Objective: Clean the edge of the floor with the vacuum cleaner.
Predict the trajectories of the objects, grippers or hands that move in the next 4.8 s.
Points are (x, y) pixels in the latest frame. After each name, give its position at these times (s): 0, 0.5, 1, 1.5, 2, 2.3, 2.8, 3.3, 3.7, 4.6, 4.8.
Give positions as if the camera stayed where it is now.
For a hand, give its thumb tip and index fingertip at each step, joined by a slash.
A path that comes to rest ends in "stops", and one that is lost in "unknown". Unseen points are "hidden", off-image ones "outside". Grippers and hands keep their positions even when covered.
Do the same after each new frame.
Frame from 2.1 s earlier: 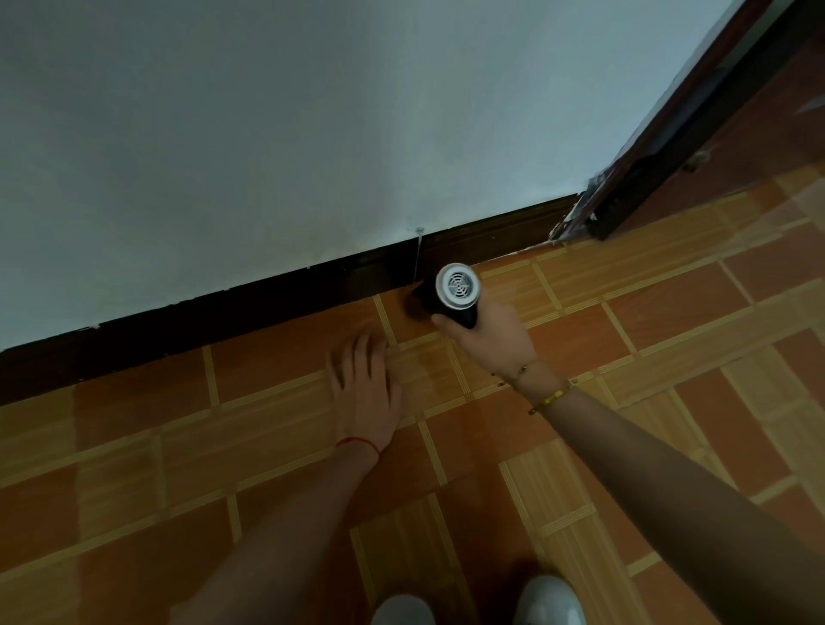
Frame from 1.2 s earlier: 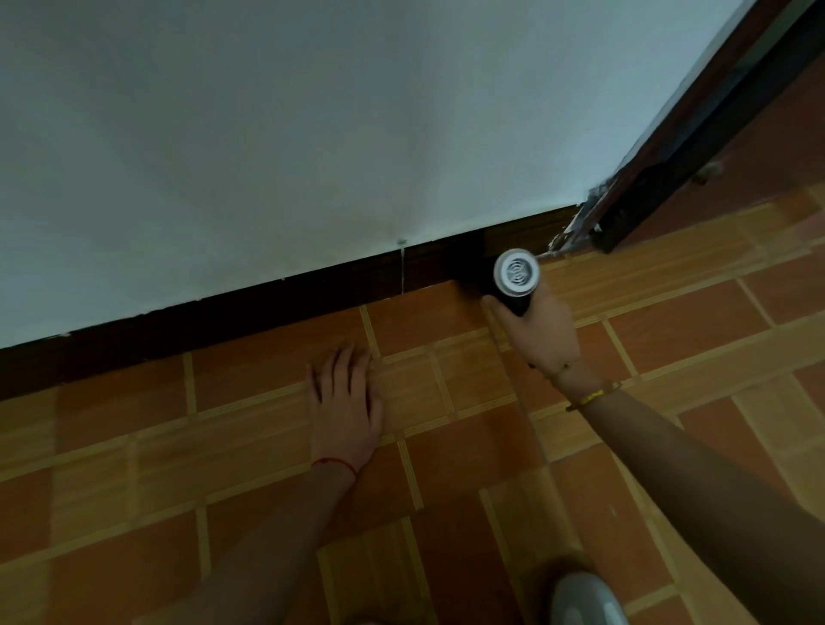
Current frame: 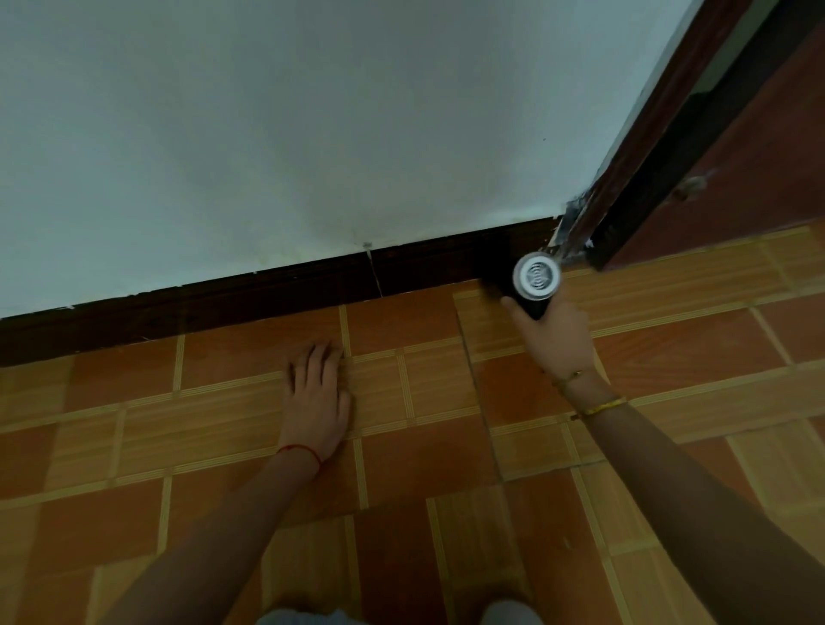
black handheld vacuum cleaner: (530, 280) (582, 272) (578, 271) (554, 278) (542, 326) (575, 349) (592, 372) (593, 327) (544, 293) (586, 270) (539, 279)
left hand: (341, 387)/(337, 353) (381, 387)/(379, 356) (401, 380)/(398, 348) (400, 380)/(398, 347) (403, 381)/(397, 348) (404, 381)/(397, 349) (439, 389)/(436, 358) stops
right hand: (503, 298)/(541, 272) (560, 287)/(608, 270) (554, 286)/(598, 270) (530, 295)/(570, 275) (522, 345)/(553, 313) (552, 368)/(583, 333) (569, 395)/(587, 377) (569, 342)/(607, 312) (525, 311)/(550, 288) (562, 284)/(607, 262) (520, 292)/(558, 262)

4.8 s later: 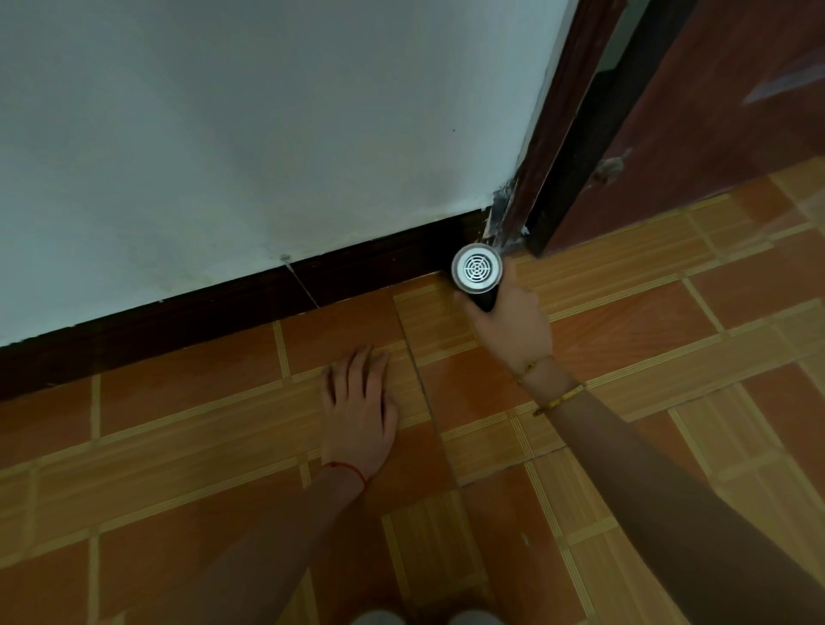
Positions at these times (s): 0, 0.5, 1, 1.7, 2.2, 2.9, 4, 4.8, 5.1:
black handheld vacuum cleaner: (474, 274) (476, 277) (426, 295) (370, 313) (348, 320) (369, 313) (404, 318) (465, 403) (528, 361)
left hand: (386, 393)/(380, 360) (351, 406)/(350, 371) (294, 430)/(289, 394) (245, 450)/(236, 410) (241, 449)/(229, 412) (242, 448)/(230, 413) (245, 448)/(232, 413) (326, 446)/(323, 407) (326, 445)/(324, 408)
right hand: (456, 290)/(492, 255) (453, 295)/(485, 283) (400, 312)/(434, 287) (345, 333)/(379, 297) (322, 340)/(358, 302) (344, 333)/(380, 298) (381, 342)/(407, 328) (447, 428)/(468, 427) (500, 382)/(536, 379)

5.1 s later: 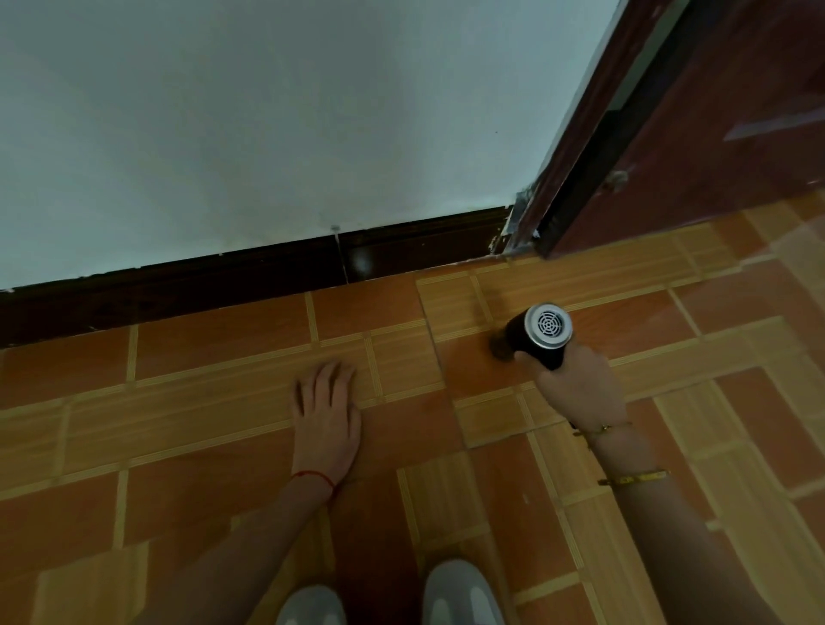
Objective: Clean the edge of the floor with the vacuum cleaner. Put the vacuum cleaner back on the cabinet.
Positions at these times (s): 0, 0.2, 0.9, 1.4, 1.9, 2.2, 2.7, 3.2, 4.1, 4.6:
black handheld vacuum cleaner: (539, 338) (504, 344) (431, 331) (403, 330) (407, 341) (403, 337) (388, 187) hidden hidden hidden
left hand: (349, 404)/(348, 373) (350, 403)/(349, 373) (336, 406)/(340, 380) (289, 406)/(286, 375) (314, 409)/(312, 380) (317, 395)/(322, 372) (220, 279)/(229, 278) unknown
right hand: (514, 353)/(544, 356) (480, 364)/(502, 361) (412, 350)/(428, 351) (391, 331)/(396, 353) (405, 339)/(395, 352) (405, 333)/(392, 356) (395, 171)/(378, 228) unknown

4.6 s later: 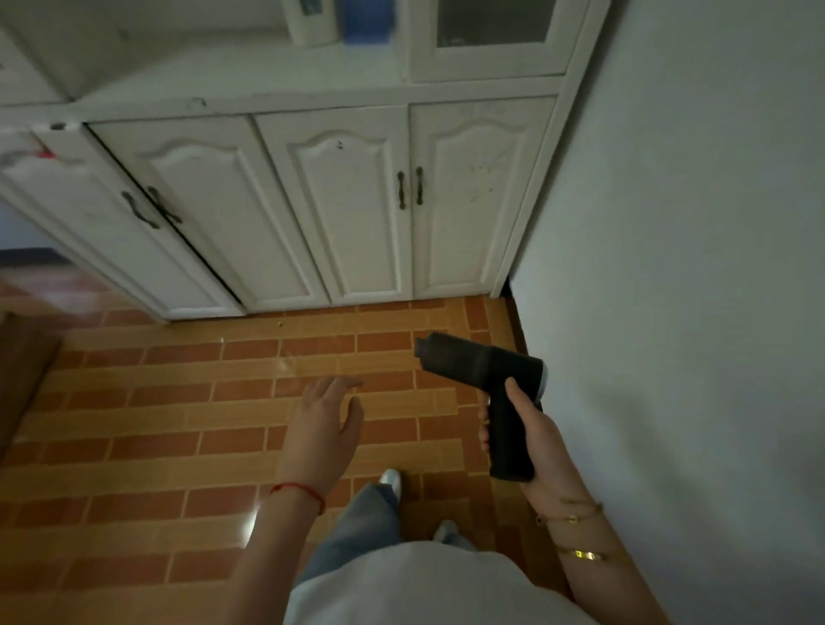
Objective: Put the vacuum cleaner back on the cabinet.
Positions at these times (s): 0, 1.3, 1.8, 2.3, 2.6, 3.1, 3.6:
black handheld vacuum cleaner: (499, 380) (172, 137) (147, 65) (139, 27) (143, 6) (148, 8) (147, 11)
left hand: (354, 403)/(363, 385) (48, 186)/(56, 177) (46, 102)/(53, 93) (89, 65)/(98, 55) (111, 67)/(122, 63) (122, 70)/(126, 67) (121, 71)/(125, 65)
right hand: (499, 383)/(475, 397) (169, 134)/(171, 157) (146, 63)/(145, 86) (133, 22)/(138, 46) outside/(142, 18) (146, 1)/(149, 22) (152, 10)/(166, 32)

